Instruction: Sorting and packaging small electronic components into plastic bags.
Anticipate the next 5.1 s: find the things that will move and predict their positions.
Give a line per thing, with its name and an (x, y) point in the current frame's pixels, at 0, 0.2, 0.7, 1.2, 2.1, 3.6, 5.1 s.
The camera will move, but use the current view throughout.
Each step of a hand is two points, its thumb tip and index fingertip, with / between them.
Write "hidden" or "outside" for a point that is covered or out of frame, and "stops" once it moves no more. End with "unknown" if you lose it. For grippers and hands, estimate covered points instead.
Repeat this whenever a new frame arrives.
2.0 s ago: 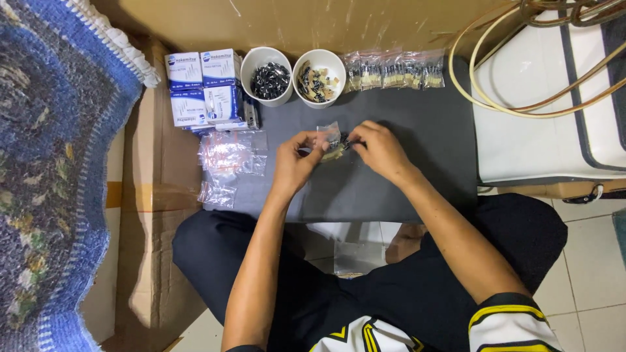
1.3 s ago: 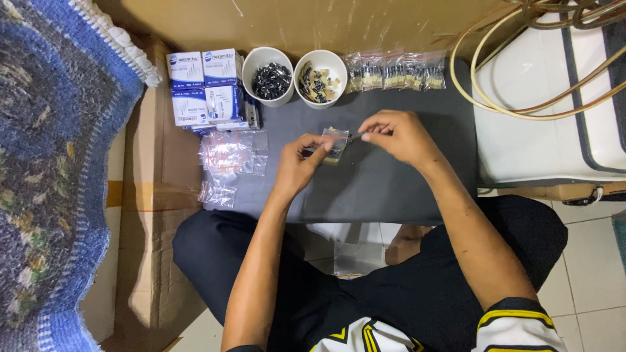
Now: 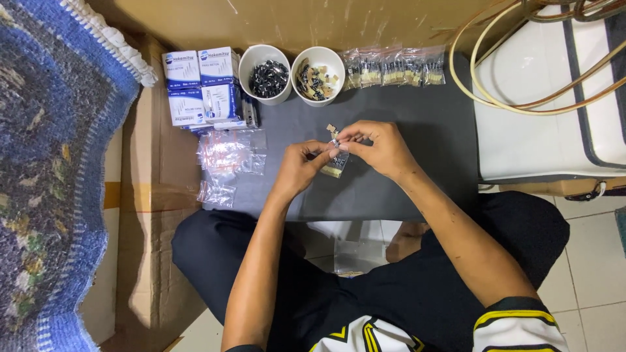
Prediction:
right hand: (343, 148)/(340, 140) (343, 147)/(339, 143) (339, 149)/(332, 145) (354, 145)/(351, 141) (361, 150)/(360, 145) (341, 152)/(337, 148) (341, 158)/(335, 153)

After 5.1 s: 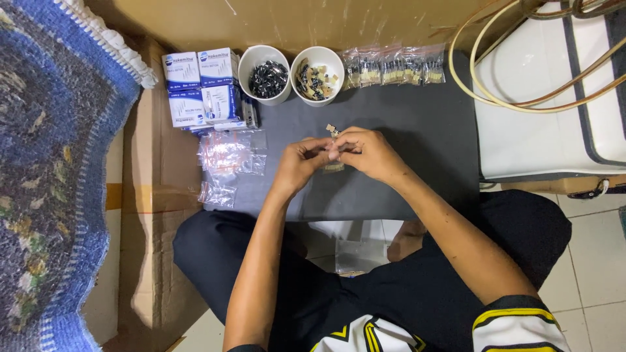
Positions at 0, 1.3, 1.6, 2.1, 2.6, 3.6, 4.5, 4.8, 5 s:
small clear zip bag of components: (334, 160) (326, 142) (326, 142) (330, 146) (338, 148) (334, 158) (328, 157) (331, 152) (331, 152)
small black and tan component: hidden hidden (349, 153) (347, 122) (342, 135) (339, 147) hidden hidden hidden
left hand: (340, 158)/(336, 143) (325, 145)/(322, 136) (321, 139)/(323, 137) (327, 145)/(328, 140) (334, 152)/(332, 145) (335, 152)/(332, 145) (332, 145)/(329, 140) (335, 156)/(332, 148) (337, 158)/(335, 148)
right hand: (340, 157)/(333, 152) (357, 154)/(355, 143) (357, 150)/(357, 145) (362, 125)/(360, 118) (355, 129)/(352, 127) (344, 147)/(340, 142) (339, 153)/(336, 145) (344, 146)/(341, 142) (343, 148)/(338, 149)

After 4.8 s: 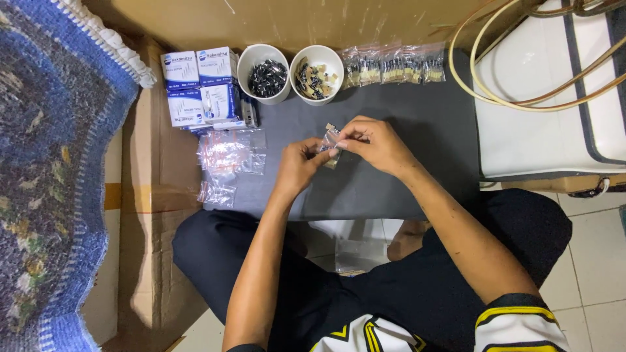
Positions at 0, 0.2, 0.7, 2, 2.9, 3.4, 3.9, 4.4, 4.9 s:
small clear zip bag of components: (331, 152) (331, 152) (325, 139) (336, 150) (334, 152) (334, 155) (334, 157) stops
small black and tan component: hidden hidden (348, 135) (345, 127) (344, 132) (343, 140) (343, 145) (340, 149) hidden
right hand: (344, 146)/(341, 142) (342, 148)/(338, 148) (353, 140)/(349, 131) (359, 123)/(354, 120) (355, 128)/(351, 125) (352, 135)/(348, 133) (350, 138)/(345, 138) (345, 149)/(341, 144) (338, 149)/(333, 143)

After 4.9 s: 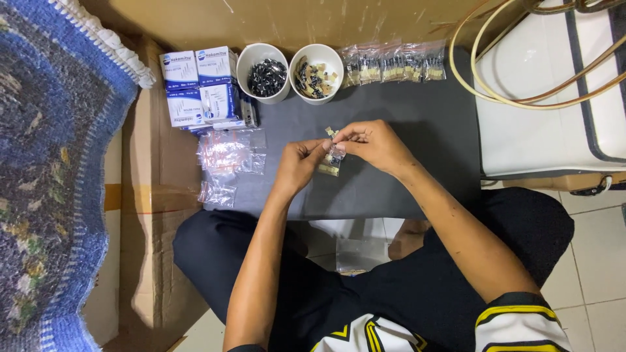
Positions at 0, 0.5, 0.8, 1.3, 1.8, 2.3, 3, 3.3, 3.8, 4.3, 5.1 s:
small clear zip bag of components: (332, 160) (327, 161) (329, 158) (320, 140) (327, 144) (329, 149) (326, 160) (321, 159) (315, 135) (325, 142) (329, 144)
small black and tan component: hidden hidden hidden (339, 135) (343, 120) (338, 138) (330, 148) hidden hidden hidden hidden
left hand: (328, 145)/(333, 143) (328, 140)/(333, 136) (327, 144)/(333, 145) (313, 133)/(317, 130) (326, 142)/(325, 139) (331, 149)/(328, 140) (331, 142)/(333, 138) (325, 138)/(328, 134) (315, 133)/(315, 128) (321, 138)/(322, 134) (329, 146)/(325, 139)
right hand: (338, 148)/(333, 142) (332, 157)/(330, 148) (339, 150)/(333, 147) (349, 140)/(344, 131) (357, 122)/(355, 116) (349, 134)/(344, 130) (334, 150)/(331, 141) (326, 156)/(325, 148) (341, 140)/(342, 132) (344, 138)/(344, 132) (350, 126)/(347, 123)

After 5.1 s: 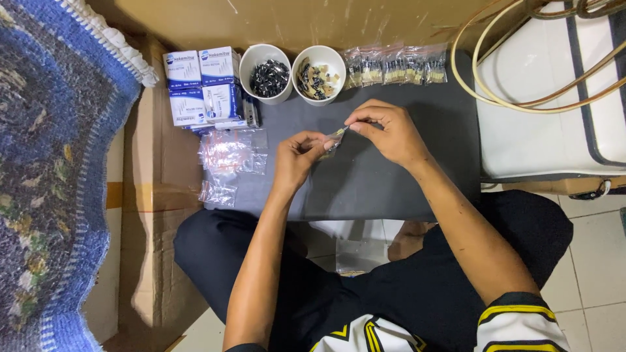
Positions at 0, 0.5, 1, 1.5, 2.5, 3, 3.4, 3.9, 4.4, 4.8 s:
small black and tan component: (341, 131) (336, 145) hidden hidden hidden hidden hidden hidden hidden hidden
right hand: (352, 127)/(350, 123) (342, 141)/(338, 137) (343, 141)/(338, 139) (338, 145)/(334, 142) (337, 142)/(337, 135) (340, 138)/(336, 138) (336, 156)/(334, 145) (340, 145)/(336, 134) (344, 140)/(342, 135) (342, 140)/(341, 138)

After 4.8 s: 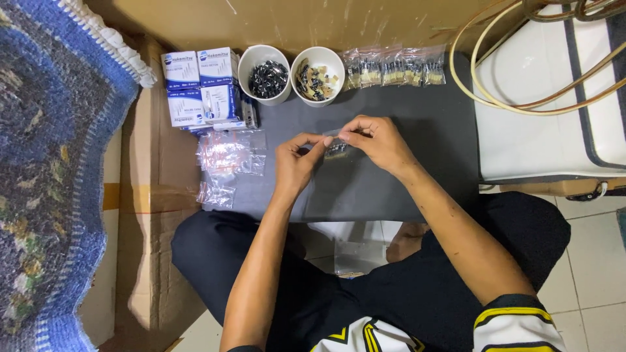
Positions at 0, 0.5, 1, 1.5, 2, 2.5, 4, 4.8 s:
small clear zip bag of components: (335, 146) (336, 150) (334, 144) (421, 71) (420, 67) (415, 63) (405, 67) (405, 67)
white paper cup of tan and black components: (318, 75) (318, 75) (318, 75) (318, 75) (318, 75) (318, 75) (320, 72) (319, 120)
left hand: (330, 143)/(328, 142) (331, 142)/(328, 142) (331, 139)/(327, 137) (344, 148)/(331, 131) (344, 149)/(332, 134) (344, 148)/(334, 135) (276, 161)/(267, 144) (299, 136)/(304, 121)
right hand: (343, 140)/(341, 138) (341, 138)/(339, 137) (334, 156)/(332, 142) (421, 80)/(430, 67) (413, 72)/(416, 65) (400, 85)/(402, 73) (315, 111)/(316, 99) (350, 136)/(361, 96)

